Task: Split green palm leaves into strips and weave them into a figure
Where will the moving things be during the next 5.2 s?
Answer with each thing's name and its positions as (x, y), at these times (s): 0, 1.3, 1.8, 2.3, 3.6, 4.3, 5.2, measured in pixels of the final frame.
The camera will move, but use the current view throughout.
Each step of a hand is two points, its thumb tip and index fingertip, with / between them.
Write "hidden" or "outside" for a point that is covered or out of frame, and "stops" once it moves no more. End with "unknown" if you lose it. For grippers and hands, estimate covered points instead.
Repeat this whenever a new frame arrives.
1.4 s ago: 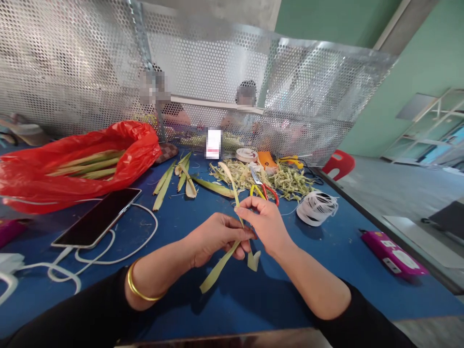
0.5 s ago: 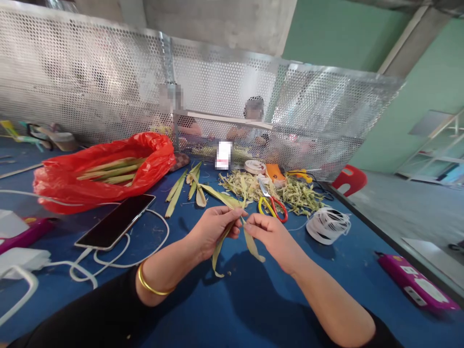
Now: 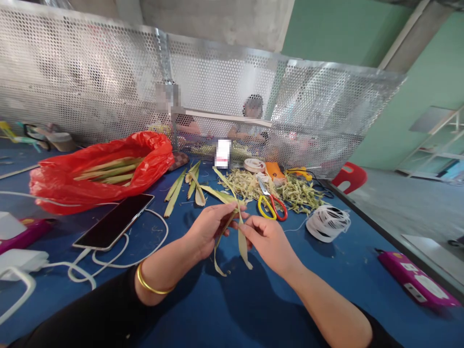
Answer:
partly woven palm leaf strips: (238, 214) (244, 221) (244, 216) (250, 227) (254, 242) (244, 220) (241, 211)
left hand: (237, 204)/(245, 208) (246, 211)/(249, 215) (249, 216)/(251, 216) (261, 239)/(259, 232) (263, 257)/(266, 241) (249, 228)/(250, 222) (245, 212)/(240, 214)
right hand: (239, 223)/(247, 239) (243, 232)/(242, 233) (251, 216)/(250, 224) (253, 211)/(255, 220) (250, 213)/(253, 219) (255, 213)/(253, 221) (242, 225)/(251, 238)

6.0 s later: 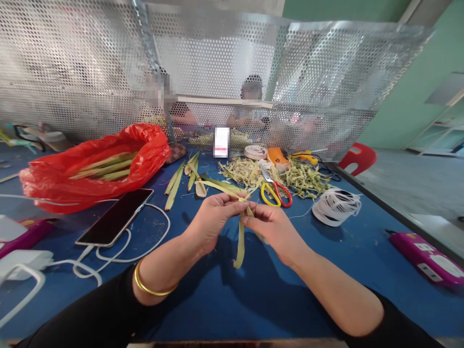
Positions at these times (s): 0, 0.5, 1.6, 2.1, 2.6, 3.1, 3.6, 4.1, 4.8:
partly woven palm leaf strips: (244, 202) (239, 198) (249, 202) (249, 203) (243, 202) (244, 202) (243, 201) (246, 203) (253, 218)
left hand: (249, 202)/(248, 199) (243, 194)/(245, 198) (249, 200)/(248, 201) (254, 205)/(253, 204) (246, 199)/(244, 198) (246, 198)/(249, 198) (246, 196)/(247, 200) (252, 205)/(251, 201) (262, 222)/(258, 224)
right hand: (241, 219)/(247, 225) (250, 207)/(252, 225) (257, 202)/(253, 207) (255, 203)/(256, 209) (249, 209)/(254, 217) (248, 211)/(249, 215) (250, 215)/(253, 226) (261, 197)/(258, 197) (255, 200)/(258, 212)

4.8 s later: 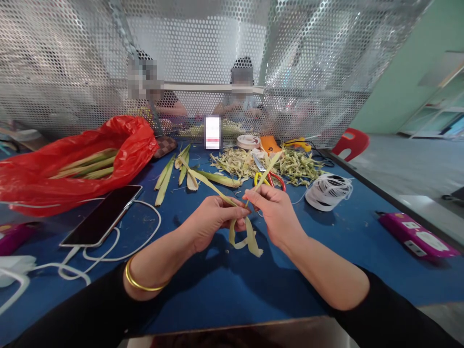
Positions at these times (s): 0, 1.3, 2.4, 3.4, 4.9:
partly woven palm leaf strips: (244, 209) (252, 224) (231, 196) stops
left hand: (252, 212)/(248, 215) (261, 221)/(258, 229) (239, 192)/(238, 198) (237, 192)/(237, 189) (234, 189)/(231, 187)
right hand: (245, 191)/(249, 202) (243, 193)/(247, 198) (240, 201)/(245, 214) (245, 198)/(244, 196) (231, 207)/(235, 216)

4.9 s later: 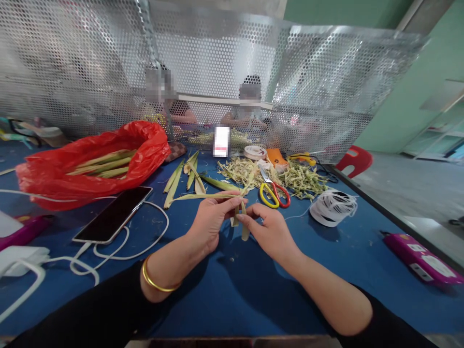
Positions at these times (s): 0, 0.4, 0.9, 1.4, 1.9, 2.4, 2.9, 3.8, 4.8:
partly woven palm leaf strips: (241, 201) (240, 202) (227, 190) (243, 198) (249, 203) (259, 192) (248, 201) (241, 204) (242, 200)
left hand: (244, 197)/(241, 195) (244, 200)/(242, 197) (227, 187)/(229, 186) (247, 201)/(247, 191) (253, 209)/(251, 190) (229, 188)/(234, 192) (254, 212)/(253, 205) (247, 202)/(243, 203) (246, 202)/(242, 198)
right hand: (240, 215)/(243, 224) (243, 217)/(250, 231) (255, 201)/(256, 211) (248, 203)/(245, 200) (251, 202)/(246, 198) (265, 190)/(263, 197) (256, 201)/(254, 199) (245, 210)/(252, 214) (252, 207)/(252, 212)

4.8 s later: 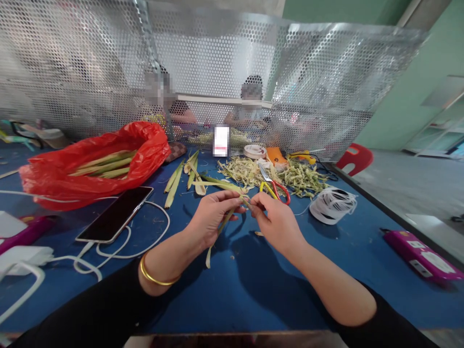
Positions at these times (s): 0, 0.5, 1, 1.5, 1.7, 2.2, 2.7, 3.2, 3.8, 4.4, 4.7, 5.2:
partly woven palm leaf strips: (242, 199) (239, 205) (239, 207) (239, 203) (242, 200) (242, 203) (255, 228) (231, 208) (228, 204) (246, 209) (247, 205) (248, 203)
left hand: (246, 200)/(242, 197) (249, 201)/(247, 196) (250, 203)/(245, 197) (246, 199)/(244, 198) (242, 195)/(243, 197) (246, 200)/(245, 200) (260, 228)/(259, 238) (238, 198)/(241, 200) (239, 194)/(239, 195) (247, 200)/(249, 203) (246, 202)/(251, 200) (251, 204)/(250, 195)
right hand: (251, 206)/(252, 211) (237, 217)/(242, 231) (239, 223)/(247, 236) (244, 213)/(243, 216) (249, 204)/(253, 203) (249, 206)/(251, 214) (250, 207)/(252, 213) (239, 230)/(235, 230) (241, 223)/(236, 223) (258, 200)/(255, 207) (253, 199)/(252, 209) (252, 197)/(251, 209)

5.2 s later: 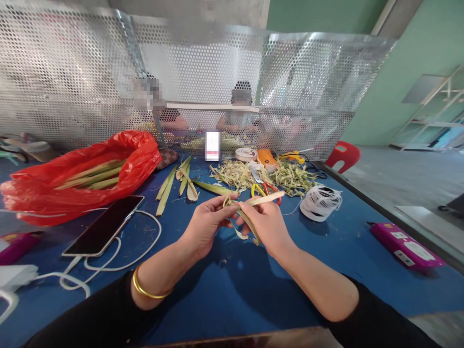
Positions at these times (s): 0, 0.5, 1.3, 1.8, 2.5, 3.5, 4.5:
partly woven palm leaf strips: (236, 207) (224, 203) (241, 209) (235, 207) (228, 214) (226, 212) (231, 215)
left hand: (239, 207)/(239, 199) (228, 198)/(223, 193) (245, 221)/(246, 214) (231, 205)/(231, 200) (233, 211)/(235, 209) (228, 207)/(223, 209) (228, 221)/(235, 222)
right hand: (240, 201)/(240, 212) (237, 222)/(224, 208) (246, 203)/(247, 209) (250, 207)/(244, 204) (234, 219)/(229, 214) (238, 208)/(240, 222) (234, 213)/(236, 213)

